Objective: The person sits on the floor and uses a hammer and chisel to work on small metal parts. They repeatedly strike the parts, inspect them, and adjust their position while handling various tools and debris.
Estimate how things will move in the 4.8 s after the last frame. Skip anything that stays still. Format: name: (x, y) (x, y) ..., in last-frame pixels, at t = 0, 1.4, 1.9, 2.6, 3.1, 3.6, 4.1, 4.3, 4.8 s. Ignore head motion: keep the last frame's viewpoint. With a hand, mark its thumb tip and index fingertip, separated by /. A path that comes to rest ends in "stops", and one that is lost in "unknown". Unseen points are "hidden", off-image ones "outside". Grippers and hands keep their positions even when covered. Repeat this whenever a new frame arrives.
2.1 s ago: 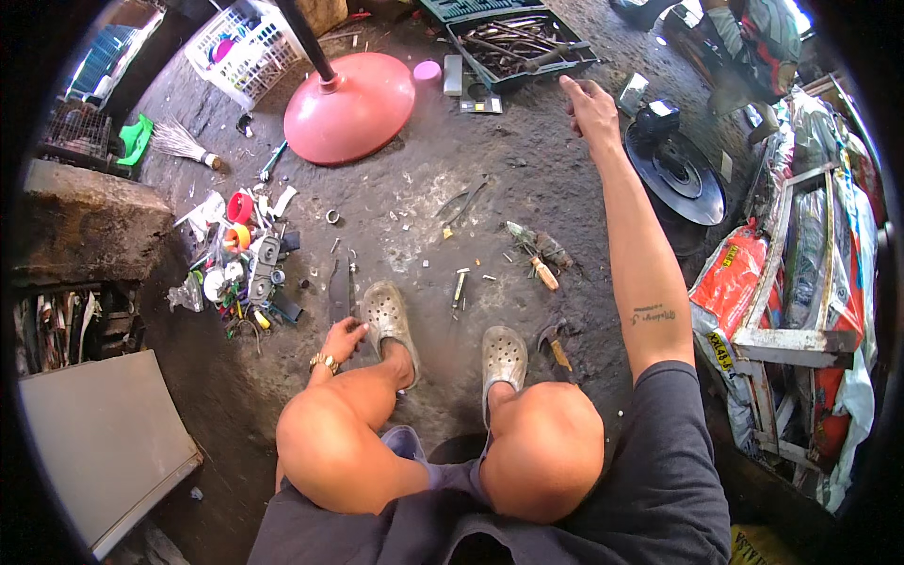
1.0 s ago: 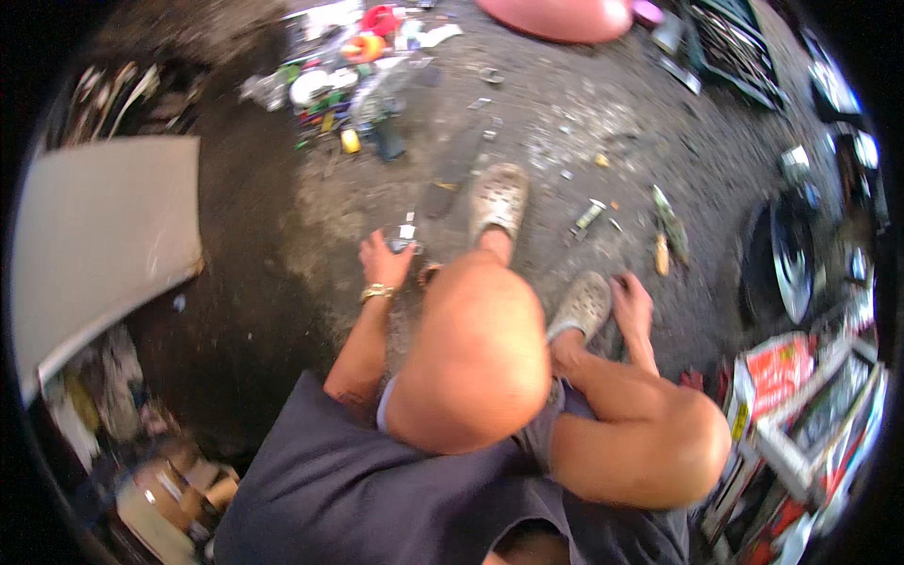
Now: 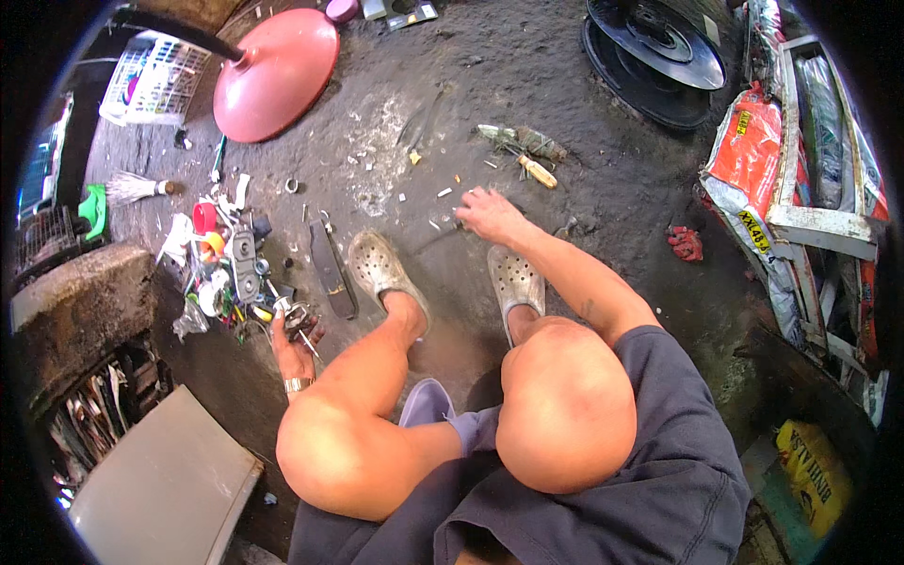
claw hammer with yellow and black handle: (576, 262) (576, 262) (576, 262) (576, 262) (570, 252) (557, 259) (515, 223) (503, 196) (510, 215)
round metal motor housing with side pin: (297, 321) (367, 354) (399, 417) (438, 224) (470, 261) (462, 250) (464, 231) stops
motor rotor with steel shaft: (288, 309) (369, 358) (353, 414) (426, 236) (471, 267) (466, 262) (460, 244) stops
dark-handled screwdriver chisel: (459, 220) (546, 142) stops
left hand: (291, 315)/(292, 314) (290, 373)/(386, 337) (314, 448)/(369, 404) (407, 226)/(417, 238) (475, 278)/(437, 271) (480, 260)/(462, 262) (469, 254)/(446, 245) stops
right hand: (469, 227)/(464, 216) (605, 477)/(620, 465) (499, 436)/(497, 414) (573, 280)/(590, 258) (577, 274)/(588, 261) (552, 281)/(558, 272) (506, 236)/(514, 229) (501, 221)/(510, 218) (509, 234)/(519, 234)

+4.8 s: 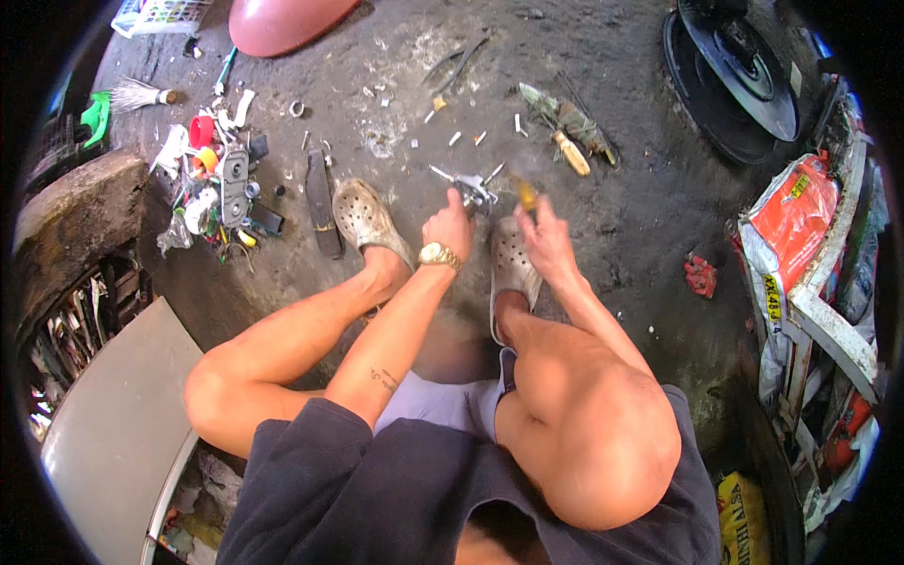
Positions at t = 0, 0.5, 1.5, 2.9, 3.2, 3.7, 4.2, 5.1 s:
claw hammer with yellow and black handle: (527, 194) (533, 170) (552, 243) stops
round metal motor housing with side pin: (475, 191) (467, 186) (437, 187) (271, 351) (332, 518) (358, 471) (386, 459) (417, 292)
motor rotor with steel shaft: (469, 201) (462, 196) (434, 202) (279, 314) (322, 469) (347, 453) (376, 453) (412, 294)
dark metal cutting pliers: (459, 62) (459, 62) (459, 62) hidden outside (463, 539) (463, 519) (506, 517)
left hand: (471, 220)/(450, 200) (465, 216)/(443, 197) (459, 217)/(443, 201) (345, 345)/(296, 283) (376, 482)/(351, 462) (393, 474)/(377, 452) (408, 466)/(393, 451) (428, 330)/(420, 306)
right hand: (520, 211)/(531, 212) (520, 191)/(525, 191) (574, 144)/(582, 132) (724, 472)/(751, 451) (560, 545)/(528, 549) (523, 514)/(486, 503) (471, 509)/(466, 486) (491, 352)/(503, 348)

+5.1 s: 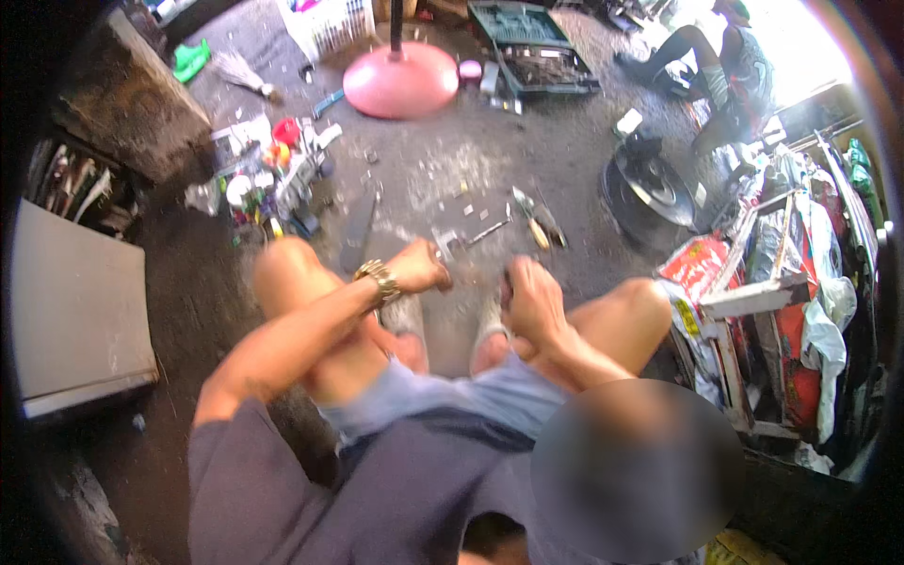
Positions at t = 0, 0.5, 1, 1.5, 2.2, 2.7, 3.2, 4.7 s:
claw hammer with yellow and black handle: (518, 282) (518, 282) (518, 282) (518, 282) (484, 219) (445, 258) (484, 216) (523, 261)
round metal motor housing with side pin: (449, 247) (419, 260) (424, 254) (418, 250) (408, 242) (416, 243) (427, 248) (435, 231)
motor rotor with steel shaft: (442, 253) (414, 265) (418, 262) (413, 251) (407, 238) (414, 239) (416, 217) (333, 276)
dark metal cutting pliers: (563, 232) (582, 202) (471, 165) (449, 257) stops
left hand: (446, 282)/(440, 271) (430, 290)/(435, 267) (430, 286)/(422, 276) (408, 254)/(404, 248) (406, 237)/(400, 234) (409, 237)/(403, 235) (412, 210)/(399, 214) (429, 226)/(434, 231)
right hand: (497, 287)/(505, 286) (581, 221)/(590, 217) (485, 203)/(487, 184) (483, 273)/(498, 269) (478, 261)/(492, 254) (439, 291)/(452, 283) (477, 250)/(489, 245) (460, 267)/(459, 263)

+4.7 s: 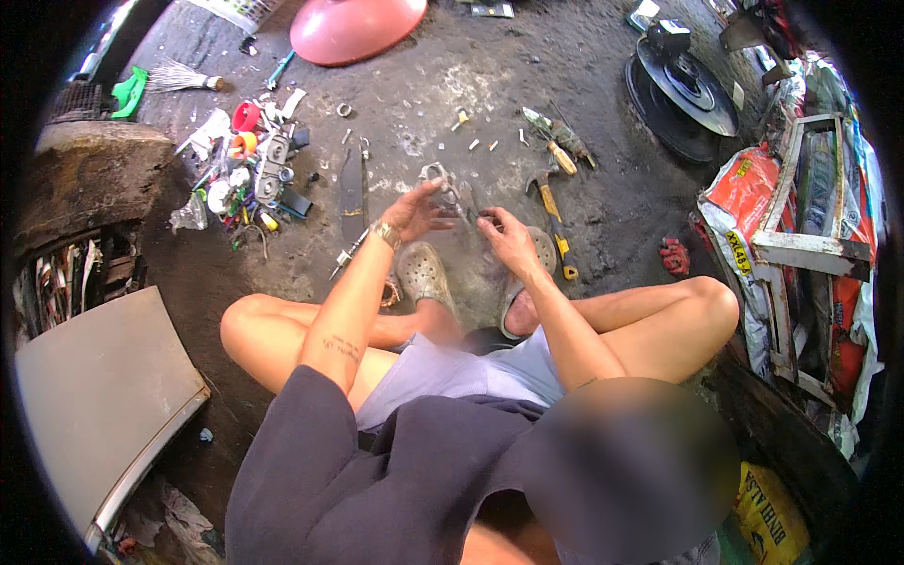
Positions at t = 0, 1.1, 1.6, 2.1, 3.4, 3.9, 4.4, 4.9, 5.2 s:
round metal motor housing with side pin: (441, 191) (425, 368) (499, 372) (473, 331) (405, 141) (423, 175) (438, 171) (414, 161) (417, 176)
left hand: (432, 185)/(441, 186) (404, 345)/(412, 292) (497, 376)/(503, 313) (409, 256)/(464, 213) (369, 111)/(430, 123) (399, 139)/(448, 161) (456, 179)/(440, 159) (427, 171)/(407, 154) (419, 169)/(400, 171)
right hand: (479, 222)/(478, 215) (500, 347)/(519, 335) (557, 339)/(563, 332) (594, 395)/(618, 359) (529, 158)/(521, 148) (465, 123)/(457, 135) (464, 132)/(465, 145) (511, 150)/(510, 151) (562, 167)/(564, 163)

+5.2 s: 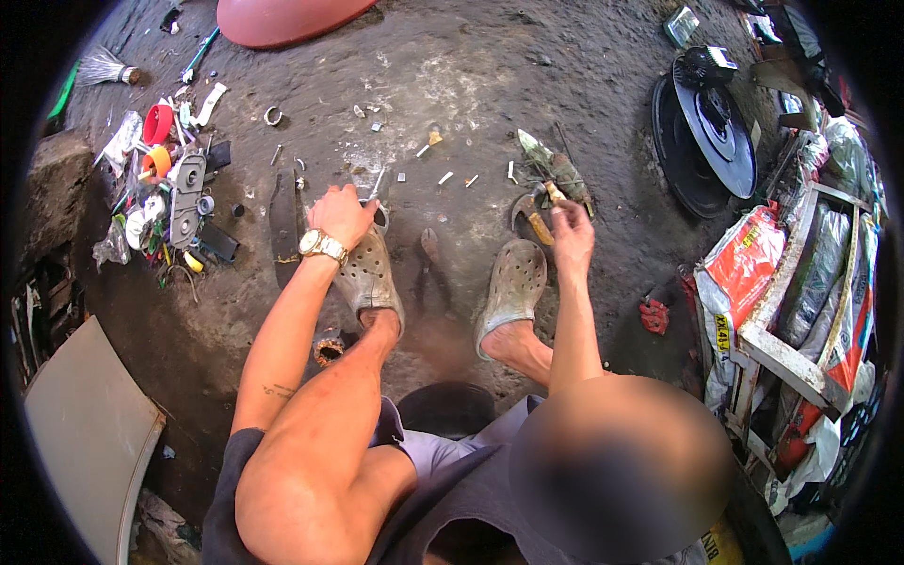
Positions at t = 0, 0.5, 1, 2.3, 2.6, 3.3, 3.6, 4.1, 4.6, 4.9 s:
claw hammer with yellow and black handle: (541, 229) (541, 229) (541, 229) (492, 230) (473, 240) (475, 238) (469, 237) stops
dark-handled screwdriver chisel: (576, 172) (615, 195) (336, 152) (306, 152) (298, 143) (319, 138) (351, 162) (334, 133) (369, 153) (388, 155)
left hand: (375, 202)/(351, 200) (331, 196)/(321, 187) (361, 161)/(360, 139) (291, 116)/(298, 141) (301, 115)/(308, 124) (340, 125)/(335, 127) (366, 169)/(355, 165) (371, 123)/(370, 119) (406, 147)/(397, 148) (422, 155)/(419, 147)
right hand: (555, 209)/(557, 203) (618, 184)/(633, 177) (479, 166)/(494, 144) (474, 249)/(481, 251) (460, 262)/(465, 262) (460, 259)/(464, 260) (457, 260)/(461, 259) stops

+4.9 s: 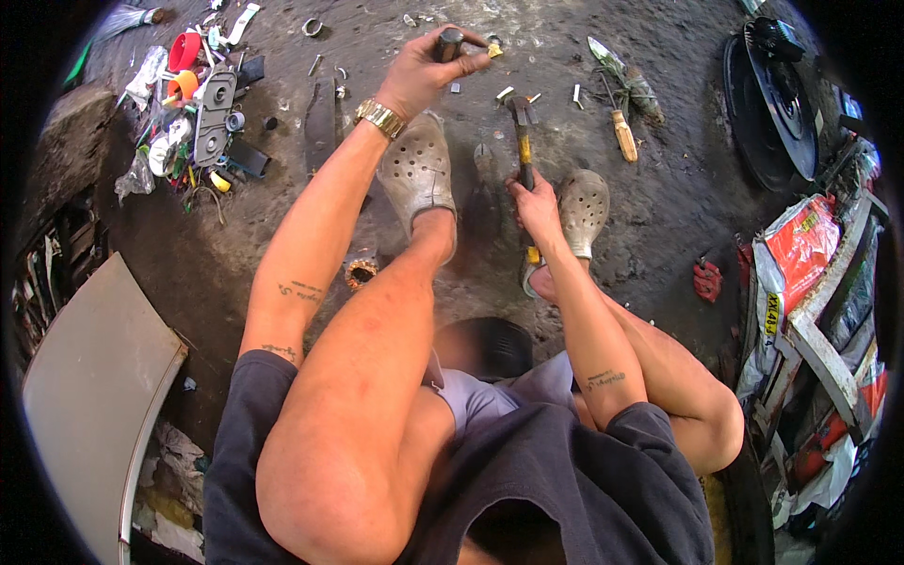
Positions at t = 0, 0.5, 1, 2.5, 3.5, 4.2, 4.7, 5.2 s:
claw hammer with yellow and black handle: (525, 158) (526, 157) (527, 159) (614, 96) (553, 150) (536, 149) (537, 149) (810, 134)
dark-handled screwdriver chisel: (446, 49) (405, 40) (393, 43) (419, 54) (416, 38) (420, 41) (425, 40) (429, 32)
left hand: (484, 60)/(479, 54) (449, 29)/(436, 46) (430, 26)/(416, 45) (450, 46)/(444, 54) (459, 33)/(445, 55) (463, 38)/(444, 60) (465, 37)/(451, 57) (458, 34)/(460, 35)
right hand: (509, 183)/(511, 181) (509, 183)/(512, 180) (510, 183)/(512, 180) (558, 149)/(573, 156) (520, 182)/(529, 188) (505, 185)/(514, 190) (508, 183)/(517, 190) (822, 98)/(746, 52)

